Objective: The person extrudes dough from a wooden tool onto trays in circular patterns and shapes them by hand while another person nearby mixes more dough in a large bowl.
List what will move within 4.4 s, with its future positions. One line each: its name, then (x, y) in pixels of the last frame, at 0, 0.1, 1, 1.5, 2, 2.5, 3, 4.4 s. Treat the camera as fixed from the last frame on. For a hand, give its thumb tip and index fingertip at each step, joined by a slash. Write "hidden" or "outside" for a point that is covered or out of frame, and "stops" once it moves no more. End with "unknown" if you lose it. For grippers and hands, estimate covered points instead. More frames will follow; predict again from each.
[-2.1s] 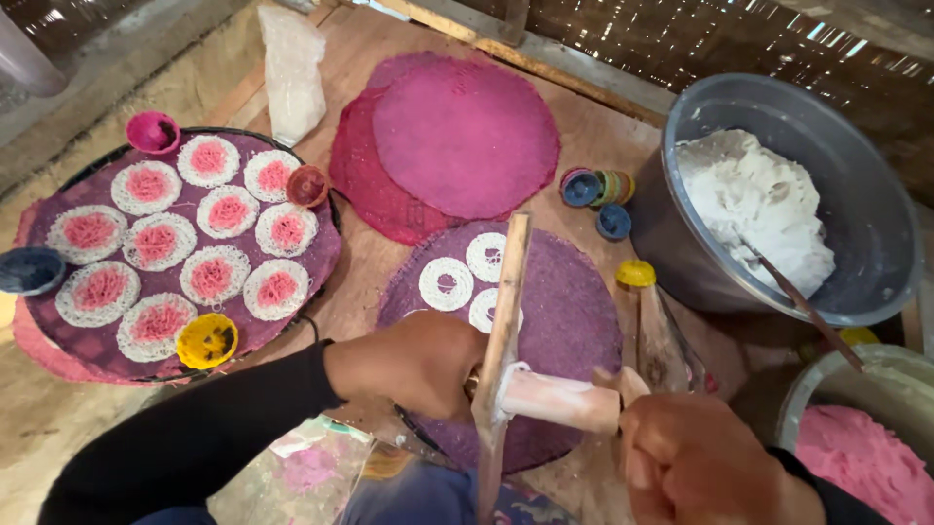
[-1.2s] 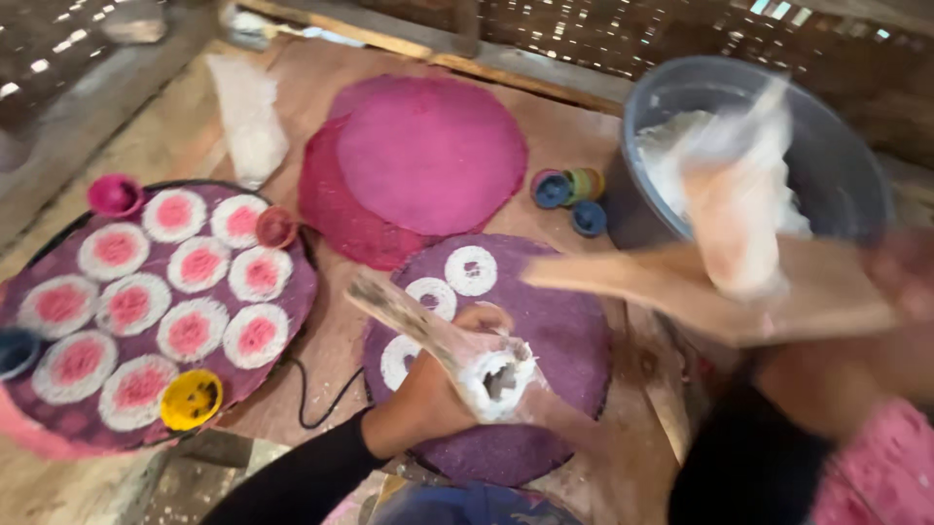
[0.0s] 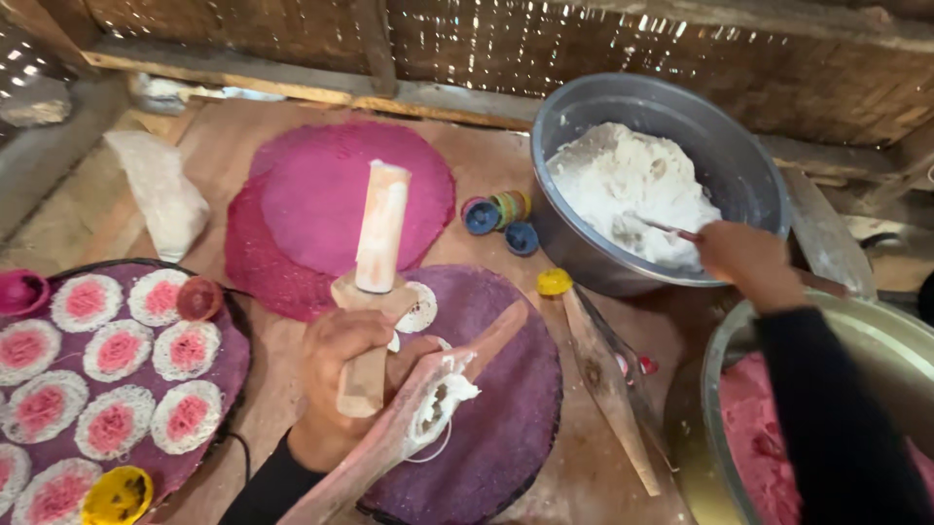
wooden press body with brass barrel: (432, 401) (397, 391) (392, 329) (349, 280) (331, 238) (133, 404) (86, 439) (388, 449)
wooden plunger with handle: (374, 292) (331, 294) (286, 270) (288, 225) (274, 198) (325, 303) (293, 342) (512, 426)
long brown dough spatula: (730, 251) (696, 229) (488, 314) (499, 294) (542, 258) (686, 260) stops
left hand: (432, 342)/(381, 328) (404, 321)/(352, 308) (390, 300)/(368, 288) (382, 285)/(365, 259) (355, 229)/(335, 205) (193, 321)/(188, 294) (154, 353)/(154, 325) (418, 491)/(394, 431)
right hand: (693, 245)/(697, 248) (691, 235)/(693, 238) (490, 352)/(466, 318) (522, 352)/(519, 332) (560, 315)/(555, 312) (511, 351)/(506, 337) (497, 326)/(496, 324) (484, 493)/(516, 359)

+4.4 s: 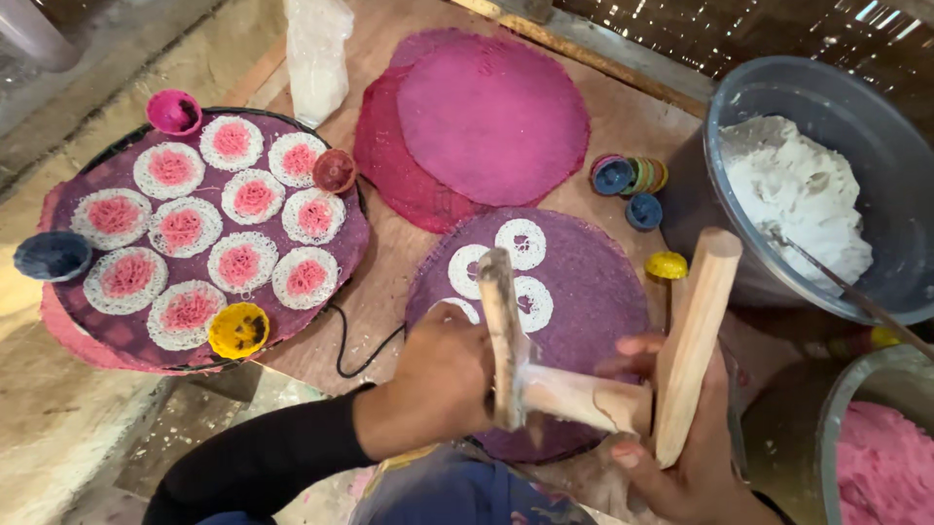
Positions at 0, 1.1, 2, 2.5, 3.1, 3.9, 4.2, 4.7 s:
wooden press body with brass barrel: (506, 372) (534, 358) (486, 366) (514, 364) (489, 378) (477, 336) (465, 348) (471, 348)
wooden plunger with handle: (664, 391) (595, 341) (531, 350) (558, 350) (523, 359) (516, 303) (500, 305) (513, 319)
white plastic ring mold: (487, 367) (487, 367) (487, 367) (487, 367) (487, 367) (487, 367) (491, 382) (533, 430)
left hand: (528, 420)/(516, 358) (353, 220)/(466, 179) (381, 275)/(410, 301) (414, 271)/(433, 303) (380, 278)/(403, 306) (520, 354)/(516, 310) (500, 347)/(493, 308) (515, 356)/(508, 314)
right hand: (619, 443)/(684, 327) (643, 378)/(589, 386) (585, 365)/(588, 396) (597, 368)/(623, 394) (564, 377)/(598, 405) (531, 402)/(531, 361) (497, 415)/(488, 346) (525, 471)/(540, 391)

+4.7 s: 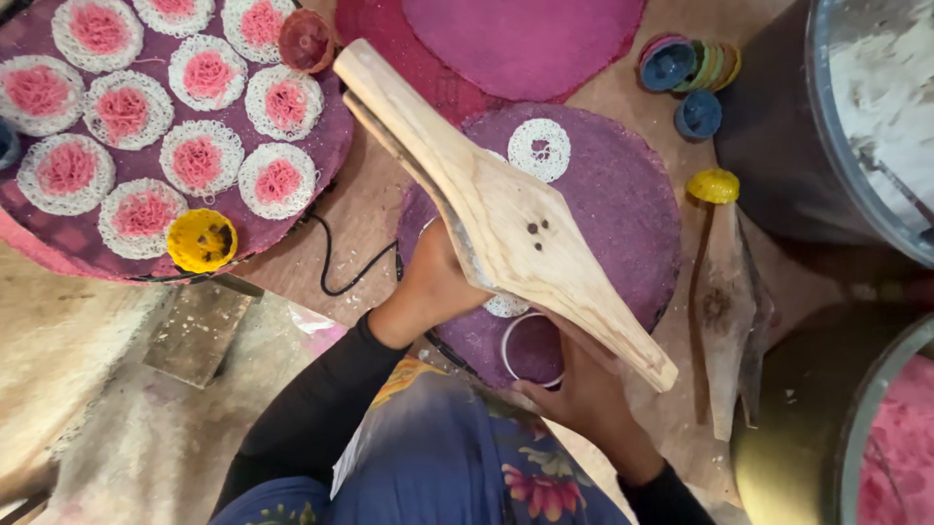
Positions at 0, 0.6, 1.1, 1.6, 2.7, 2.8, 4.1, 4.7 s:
wooden press body with brass barrel: (470, 262) (622, 290) (705, 286) (642, 253) (499, 307) (504, 310) (540, 297) (407, 263)
wooden plunger with handle: (522, 230) (726, 296) (771, 307) (704, 253) (547, 300) (553, 302) (590, 290) (416, 218)
white plastic ring mold: (536, 349) (491, 308) (491, 308) (491, 308) (491, 308) (491, 308) (491, 308) (509, 304)
round tray with purple cloth: (540, 248) (540, 248) (540, 241) (554, 218) stops
left hand: (522, 274)/(517, 224) (495, 297)/(460, 245) (433, 313)/(394, 275) (461, 182)/(418, 110) (400, 180)/(417, 222) (406, 184)/(421, 224) (499, 268)/(520, 243) (466, 251)/(427, 201)
right hand: (523, 386)/(547, 308) (620, 396)/(600, 354) (658, 336)/(664, 305) (642, 365)/(629, 332) (582, 318)/(598, 362) (588, 320)/(612, 367) (623, 330)/(624, 373) (503, 340)/(537, 270)

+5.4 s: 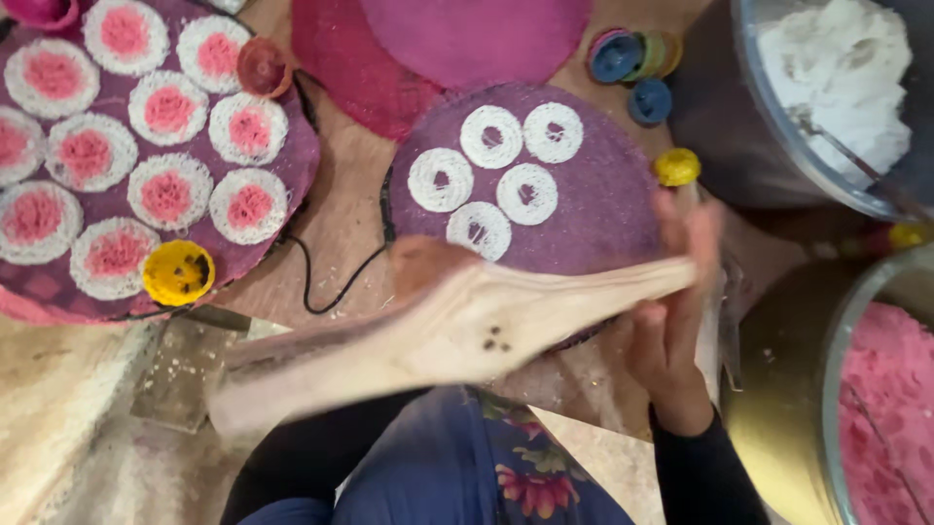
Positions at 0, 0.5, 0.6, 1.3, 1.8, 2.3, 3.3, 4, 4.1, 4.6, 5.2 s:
wooden press body with brass barrel: (438, 299) (547, 373) (530, 346) (432, 339) (372, 259) (396, 265) (533, 168) (513, 143) (530, 146) (461, 111) (426, 80)
wooden plunger with handle: (489, 332) (653, 317) (664, 378) (556, 181) (371, 128) (348, 163) (490, 54) (458, 16) (429, 37) (387, 21) outside
long brown dough spatula: (868, 175) (868, 175) (868, 175) (868, 175) (888, 161) (872, 30) (914, 114) (788, 222) (767, 221) (663, 277) (648, 248)
left hand: (504, 309)/(500, 274) (506, 330)/(525, 290) (483, 356)/(499, 307) (501, 328)/(504, 288) (314, 235)/(322, 187) (306, 227)/(321, 209) (532, 171)/(504, 125) (537, 158)/(549, 110) (536, 156)/(554, 110) (507, 131)/(477, 88) (492, 91)/(451, 32)
right hand: (666, 296)/(705, 212) (623, 245)/(690, 180) (614, 317)/(693, 271) (519, 201)/(524, 169) (886, 168)/(887, 170) (806, 19)/(800, 18) (930, 135)/(916, 120) (738, 226)/(735, 190) (693, 226)/(682, 180) (668, 293)/(680, 270) (672, 280)/(681, 263)

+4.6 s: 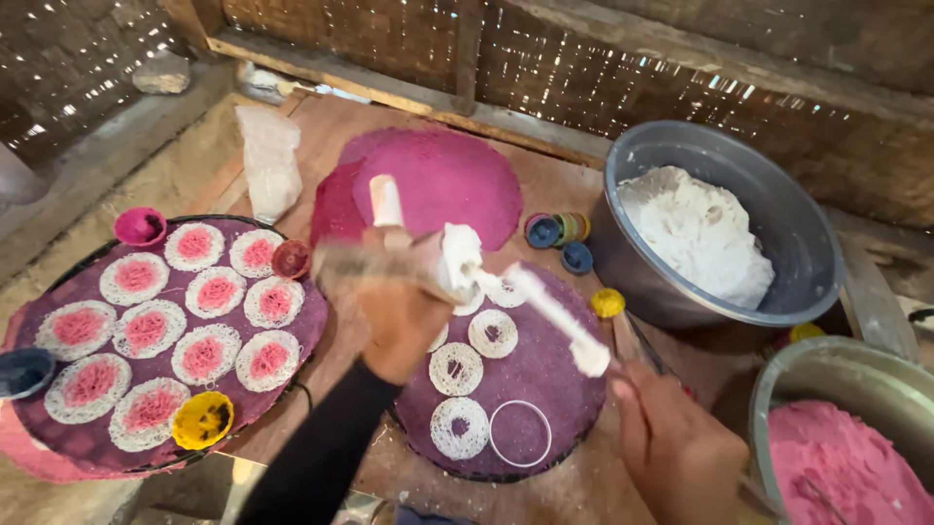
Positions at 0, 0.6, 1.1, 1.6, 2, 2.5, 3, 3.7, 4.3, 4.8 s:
wooden press body with brass barrel: (441, 265) (416, 250) (351, 316) (450, 361) (474, 408) (481, 434) (422, 364) (400, 360) (552, 336) (544, 326)
wooden plunger with handle: (388, 219) (374, 204) (499, 406) (644, 363) (617, 403) (598, 424) (462, 318) (429, 316) (620, 301) (590, 303)
white plastic ring mold: (520, 433) (520, 433) (520, 433) (520, 433) (520, 433) (520, 433) (520, 433) (512, 397) (522, 390) (522, 390)
long brown dough spatula: (610, 367) (606, 354) (769, 285) stops
left hand: (473, 275)/(449, 250) (458, 252)/(429, 224) (406, 292)/(412, 235) (475, 379)/(468, 332) (492, 444)/(491, 395) (502, 478)/(496, 435) (466, 383)/(445, 333) (448, 380)/(426, 333) (479, 323)/(500, 216) (433, 236)/(502, 214)
right hand: (609, 375)/(613, 356) (624, 373)/(628, 358) (559, 354)/(562, 333) (638, 389)/(608, 343) (586, 465)/(619, 352) (573, 482)/(592, 384) (568, 399)/(565, 372) (538, 371)/(536, 359) (668, 365)/(601, 368) (642, 336)/(615, 381)

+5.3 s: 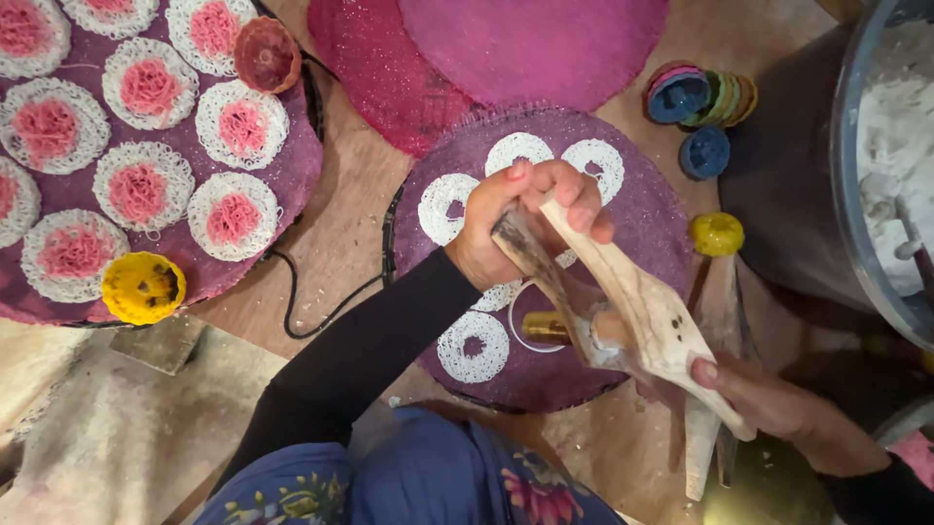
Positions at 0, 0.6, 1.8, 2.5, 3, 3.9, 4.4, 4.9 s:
wooden press body with brass barrel: (587, 324) (550, 314) (540, 328) (494, 342) (385, 342) (391, 337) (393, 343) (391, 335)
wooden plunger with handle: (660, 321) (613, 322) (591, 326) (557, 302) (415, 294) (411, 279) stops
white plastic ring mold: (543, 316) (543, 316) (543, 316) (543, 316) (538, 323) (529, 335) stops
left hand: (518, 165)/(552, 210) (479, 192)/(492, 230) (460, 178)/(472, 227) (559, 369)/(551, 287) (450, 359)/(414, 282) (448, 347)/(422, 277) (452, 353)/(428, 290) (448, 347)/(428, 287)
right hand: (700, 359)/(650, 365) (647, 367)/(634, 362) (617, 367)/(639, 388) (581, 353)/(583, 321) (484, 339)/(502, 312) (529, 366)/(554, 325) (512, 359)/(532, 321) (517, 370)/(546, 321)

